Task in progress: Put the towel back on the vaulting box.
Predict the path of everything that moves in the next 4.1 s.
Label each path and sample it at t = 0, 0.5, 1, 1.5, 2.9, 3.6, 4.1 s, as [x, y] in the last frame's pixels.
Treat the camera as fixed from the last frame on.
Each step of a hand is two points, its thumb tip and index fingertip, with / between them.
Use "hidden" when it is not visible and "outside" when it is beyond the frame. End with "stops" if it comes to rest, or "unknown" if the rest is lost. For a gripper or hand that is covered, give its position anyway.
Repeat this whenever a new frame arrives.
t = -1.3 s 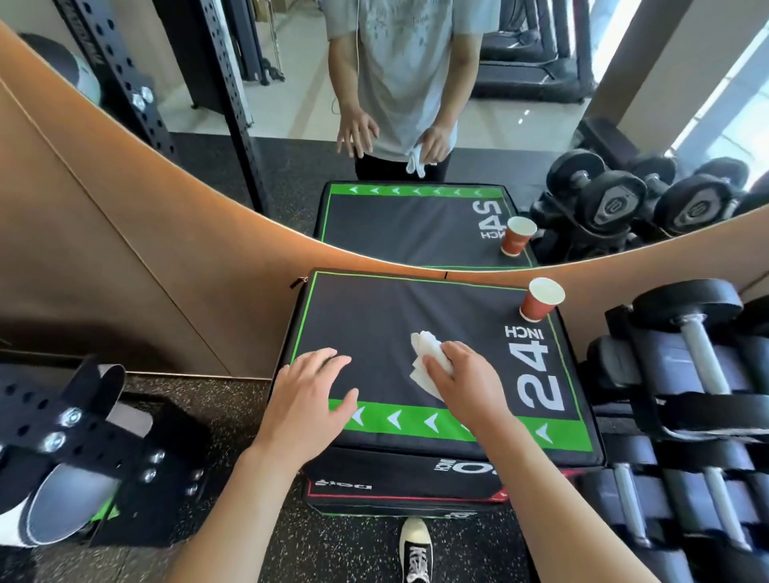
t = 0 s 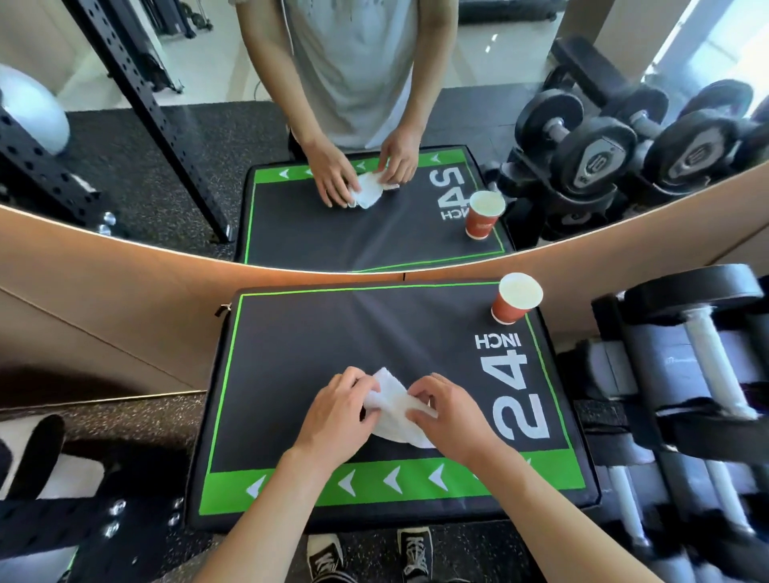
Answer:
white towel: [395, 409] [414, 423] [409, 405] [407, 409] [415, 408] [358, 383] [311, 399]
left hand: [375, 408]/[376, 393] [384, 392]/[385, 374] [371, 373]/[370, 377] [386, 410]/[364, 403] [406, 424]/[397, 390] [337, 399]/[330, 373] [297, 414]/[299, 378]
right hand: [410, 412]/[411, 399] [440, 396]/[441, 397] [435, 379]/[429, 368] [434, 403]/[430, 383] [425, 418]/[418, 390] [377, 388]/[373, 359] [336, 414]/[328, 385]

